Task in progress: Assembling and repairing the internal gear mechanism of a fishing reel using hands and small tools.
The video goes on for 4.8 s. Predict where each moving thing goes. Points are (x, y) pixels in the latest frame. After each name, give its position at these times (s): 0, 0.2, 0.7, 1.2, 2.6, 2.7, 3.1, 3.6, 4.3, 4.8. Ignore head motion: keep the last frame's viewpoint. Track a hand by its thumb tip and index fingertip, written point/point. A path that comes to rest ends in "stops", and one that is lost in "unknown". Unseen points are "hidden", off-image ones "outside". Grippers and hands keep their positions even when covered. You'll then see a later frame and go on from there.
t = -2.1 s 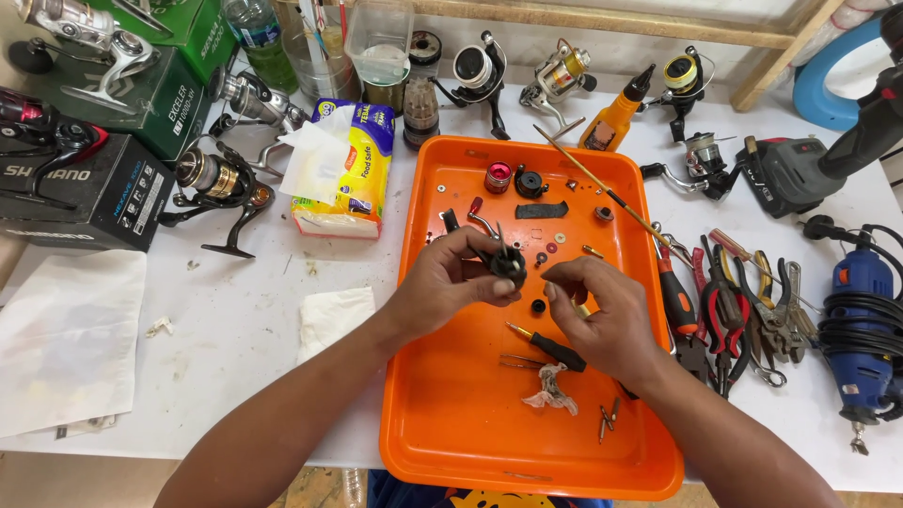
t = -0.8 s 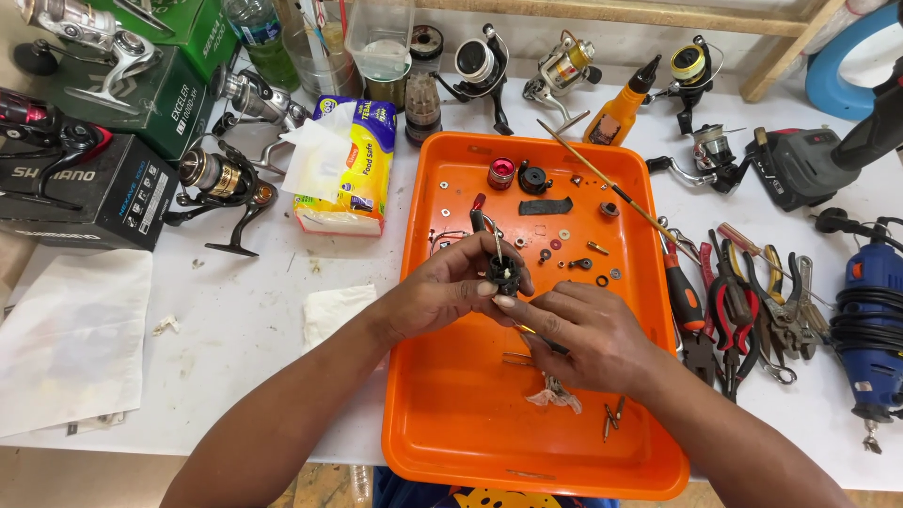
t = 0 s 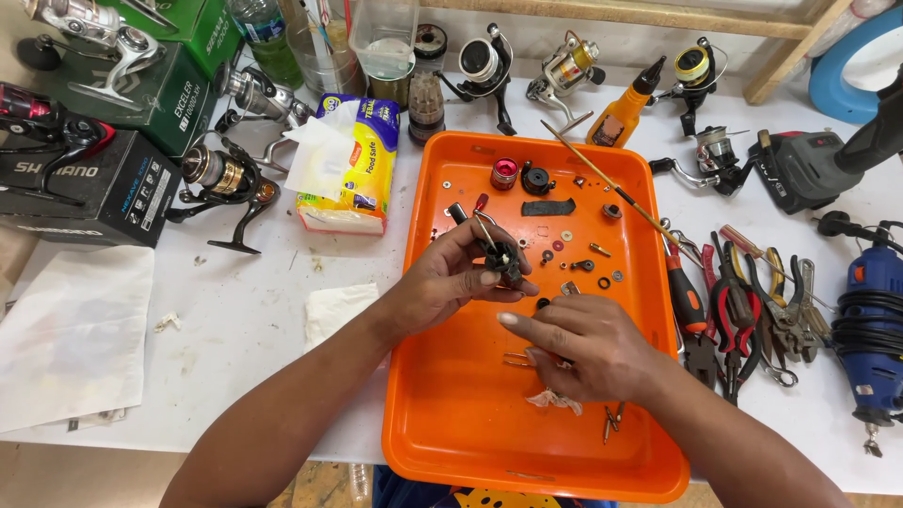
right hand: (532, 342)/(506, 312) (538, 322)/(522, 282) (546, 305)/(548, 252) (542, 309)/(545, 255) (532, 326)/(513, 284) (526, 335)/(498, 309) (529, 336)/(496, 309) (532, 334)/(506, 308) (530, 337)/(503, 311) (531, 344)/(509, 309)

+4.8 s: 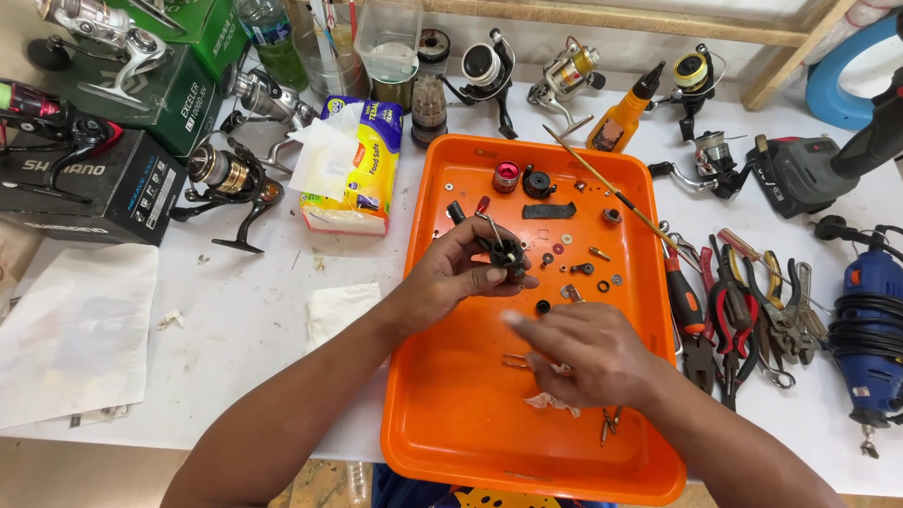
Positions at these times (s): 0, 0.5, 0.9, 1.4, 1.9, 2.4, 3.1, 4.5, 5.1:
right hand: (533, 343)/(512, 309) (532, 333)/(509, 307) (537, 325)/(520, 285) (527, 347)/(500, 315) (529, 340)/(512, 315) (540, 313)/(539, 253) (530, 342)/(506, 314) (561, 298)/(571, 235) (553, 301)/(568, 233)

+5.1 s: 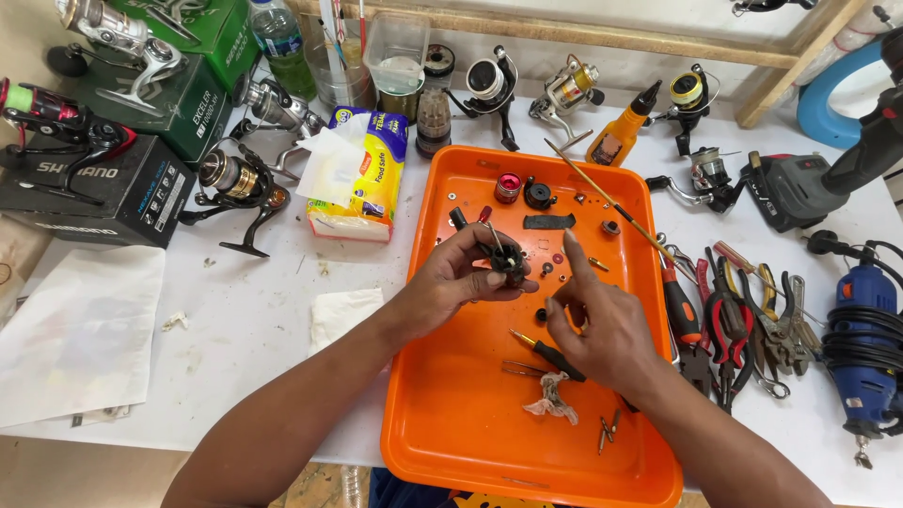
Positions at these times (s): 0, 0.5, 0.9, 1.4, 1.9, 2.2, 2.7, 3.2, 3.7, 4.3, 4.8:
right hand: (553, 307)/(569, 240) (551, 310)/(564, 243) (536, 330)/(526, 283) (538, 323)/(531, 262) (528, 344)/(502, 297) (537, 319)/(547, 246) (530, 328)/(523, 263) (518, 350)/(497, 308) (519, 360)/(487, 328) (523, 337)/(525, 267) (531, 324)/(534, 258)

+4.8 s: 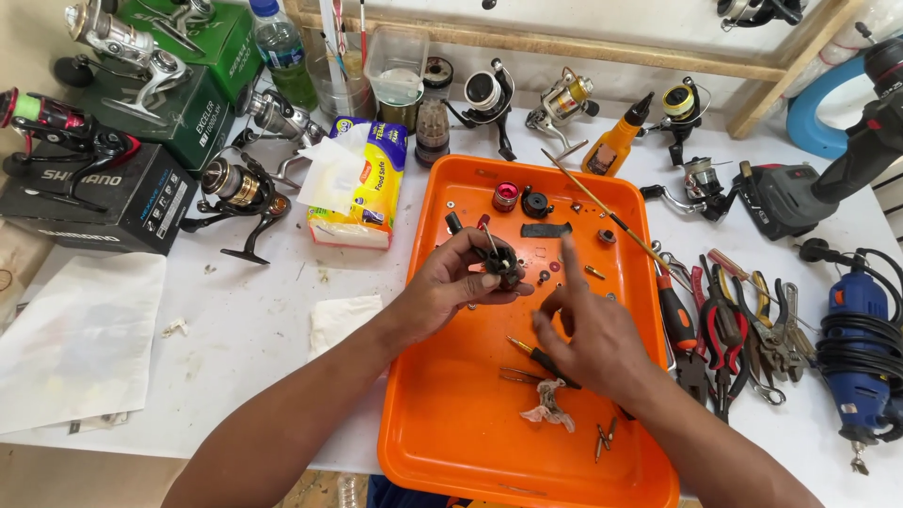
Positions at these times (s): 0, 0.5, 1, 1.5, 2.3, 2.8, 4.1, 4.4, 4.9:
right hand: (529, 331)/(532, 265) (529, 336)/(524, 276) (515, 363)/(499, 309) (516, 361)/(512, 287) (519, 357)/(504, 297) (528, 338)/(533, 262) (524, 343)/(526, 276) (526, 339)/(533, 263) (524, 348)/(517, 276)

